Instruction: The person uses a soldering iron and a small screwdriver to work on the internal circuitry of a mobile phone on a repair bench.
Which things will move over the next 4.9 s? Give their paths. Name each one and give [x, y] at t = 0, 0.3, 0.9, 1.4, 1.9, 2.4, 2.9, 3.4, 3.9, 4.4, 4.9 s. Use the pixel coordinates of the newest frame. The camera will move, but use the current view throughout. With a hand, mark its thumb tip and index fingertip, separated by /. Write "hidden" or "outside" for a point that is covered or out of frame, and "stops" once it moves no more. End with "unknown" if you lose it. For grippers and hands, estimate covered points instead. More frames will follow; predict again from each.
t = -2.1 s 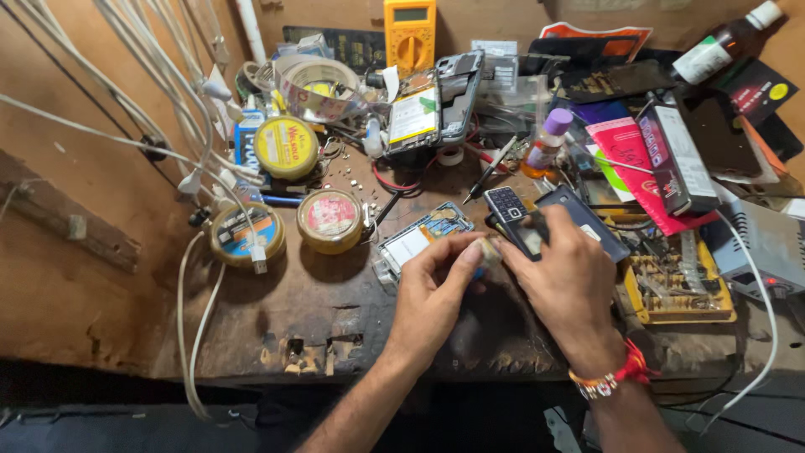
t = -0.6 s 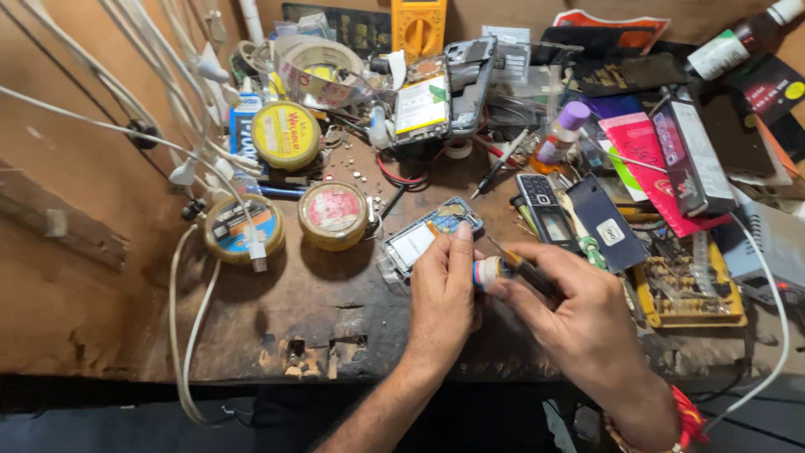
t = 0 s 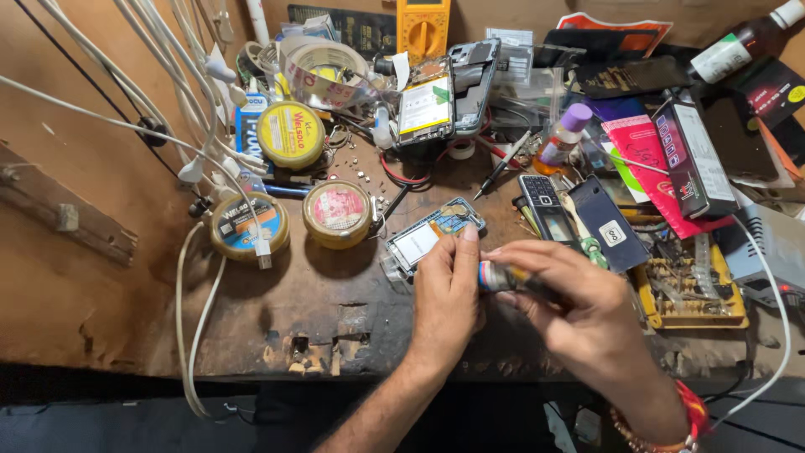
small solder paste jar: [483, 276] [484, 271] [487, 257] [485, 260] [488, 266] [488, 267] [489, 262] [490, 257] [498, 271] [496, 272] [493, 253]
small blue and yellow jar lid: [507, 276] [510, 267] [517, 227] stops
black and yellow small screwdriver: [528, 281] [534, 276] [549, 222] [580, 300] [539, 301] [540, 289] [558, 281] [568, 283] [558, 296] [570, 299] [598, 285]
left hand: [469, 230]/[480, 267] [468, 228]/[482, 262] [462, 233]/[493, 240] [458, 235]/[495, 231] [463, 240]/[501, 237] [462, 239]/[500, 240] [463, 238]/[500, 239] [464, 240]/[494, 234] [481, 248]/[507, 250] [480, 246]/[507, 249] [492, 256]/[496, 231]
right hand: [508, 294]/[497, 257] [501, 290]/[503, 252] [517, 225]/[543, 195] [571, 308]/[566, 269] [513, 297]/[511, 271] [523, 291]/[516, 272] [569, 280]/[556, 272] [576, 282]/[561, 272] [562, 318]/[536, 281] [586, 329]/[564, 298] [612, 296]/[600, 275]

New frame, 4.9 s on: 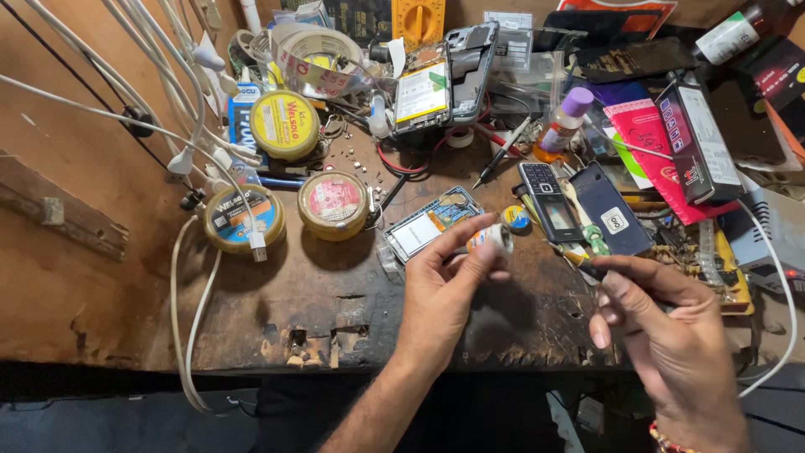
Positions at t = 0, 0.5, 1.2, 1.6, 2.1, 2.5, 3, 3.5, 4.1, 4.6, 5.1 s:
small solder paste jar: [491, 242] [480, 211] [506, 182] [499, 188] stops
black and yellow small screwdriver: [599, 273] [592, 274] [595, 271] [575, 275] [487, 257] [467, 248] [466, 259] [467, 260] [459, 246] [455, 255] [466, 264]
left hand: [489, 246]/[494, 219] [498, 226]/[478, 200] [514, 197]/[511, 160] [447, 234]/[450, 170] [426, 254]/[406, 197] [424, 250]/[399, 196] [422, 249]/[397, 195] [423, 250]/[396, 194] [422, 251]/[395, 198] stops
right hand: [614, 285]/[602, 263] [615, 277]/[590, 260] [617, 272]/[595, 260] [597, 277]/[579, 259] [479, 259]/[480, 233] [464, 253]/[467, 228] [459, 266]/[453, 236] [465, 272]/[457, 243] [463, 254]/[465, 229] [458, 280]/[447, 249] [468, 276]/[465, 248]

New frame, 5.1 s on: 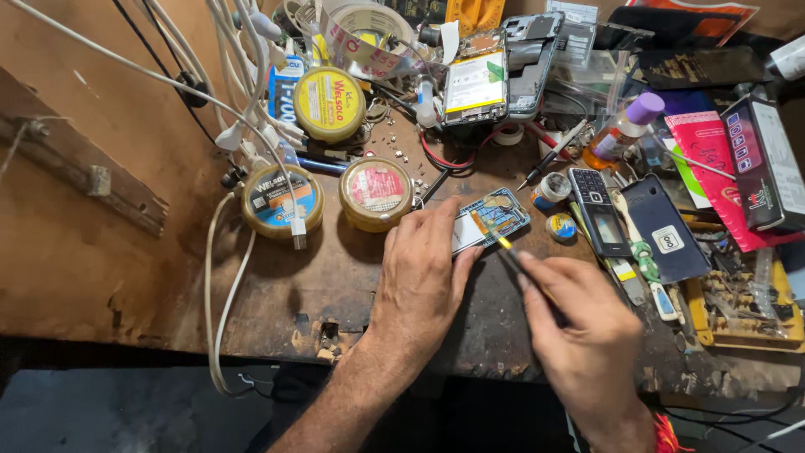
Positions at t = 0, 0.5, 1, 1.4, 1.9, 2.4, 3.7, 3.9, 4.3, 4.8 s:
black and yellow small screwdriver: [525, 271] [524, 265] [522, 263] [523, 263] [529, 265] [594, 292] [579, 289] [558, 280] [531, 267] [522, 269]
left hand: [475, 254]/[456, 197] [477, 254]/[459, 199] [480, 255]/[458, 188] [497, 261]/[493, 197] [474, 258]/[477, 193] [480, 255]/[489, 204] [489, 261]/[487, 176] [488, 257]/[485, 182] [482, 257]/[466, 180] [481, 258]/[462, 178]
right hand: [526, 283]/[526, 253] [522, 272]/[525, 245] [524, 272]/[527, 251] [524, 269]/[527, 251] [533, 269]/[535, 253] [597, 303]/[595, 282] [580, 298]/[582, 271] [557, 287]/[556, 261] [532, 271]/[535, 248] [523, 277]/[524, 250]

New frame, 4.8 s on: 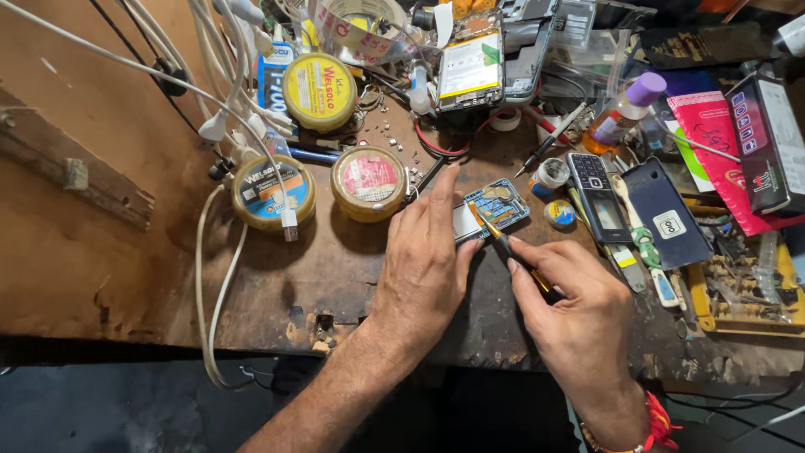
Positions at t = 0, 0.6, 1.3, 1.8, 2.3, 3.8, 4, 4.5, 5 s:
black and yellow small screwdriver: [513, 255] [514, 255] [513, 257] [517, 259] [523, 261] [532, 273] [533, 274] [536, 277] [526, 281]
left hand: [472, 246]/[450, 163] [473, 245]/[448, 165] [474, 244]/[447, 166] [474, 245]/[448, 166] [478, 244]/[452, 165] [500, 225]/[526, 233] [500, 220]/[525, 231] [512, 229]/[524, 218] [507, 230]/[519, 219]
right hand: [514, 264]/[515, 237] [516, 259]/[517, 234] [512, 279]/[507, 248] [518, 269]/[519, 241] [522, 267]/[526, 241] [544, 289]/[534, 264] [543, 287]/[532, 262] [534, 291]/[543, 264] [523, 301]/[539, 277]

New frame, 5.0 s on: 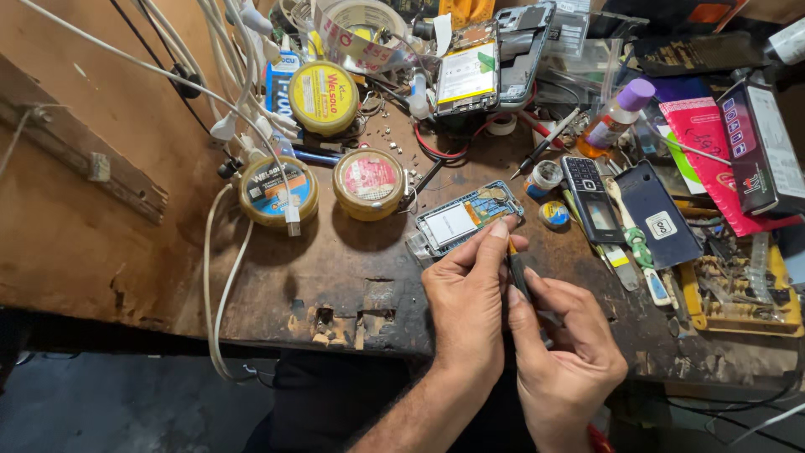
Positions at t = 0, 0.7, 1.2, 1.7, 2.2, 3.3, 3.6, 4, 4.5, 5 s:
black and yellow small screwdriver: [519, 279] [565, 268] [569, 287] [568, 292] [567, 291] [563, 284] [543, 259] [516, 250] [507, 255] [506, 256]
left hand: [501, 230]/[513, 221] [515, 248]/[508, 254] [516, 250]/[517, 255] [517, 256]/[520, 260] [516, 257]/[519, 260] [499, 245]/[506, 244] [464, 245]/[448, 188] [456, 242]/[436, 182] stops
right hand: [516, 299]/[531, 276] [573, 280]/[582, 257] [572, 294]/[570, 269] [572, 299]/[559, 276] [578, 299]/[557, 280] [579, 289]/[557, 281] [546, 266]/[536, 248] [513, 245]/[513, 229] [501, 255]/[504, 228] [494, 278]/[490, 242]

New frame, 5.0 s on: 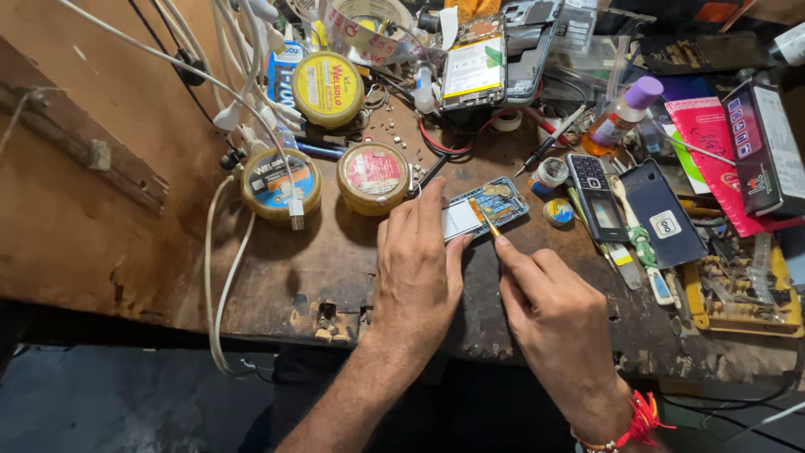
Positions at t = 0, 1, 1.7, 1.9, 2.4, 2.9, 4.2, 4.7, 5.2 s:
black and yellow small screwdriver: [512, 254] [564, 238] [548, 234] stops
purple soldering iron: hidden outside outside outside outside outside [593, 262] [581, 260] [577, 259]
left hand: [461, 238]/[440, 179] [483, 239]/[466, 185] outside outside outside outside [465, 227]/[450, 168] [462, 224]/[443, 165] [459, 224]/[443, 165]
right hand: [502, 276]/[498, 240] [576, 238]/[593, 228] outside outside outside outside [568, 237]/[569, 219] [546, 239]/[539, 226] [541, 237]/[533, 224]

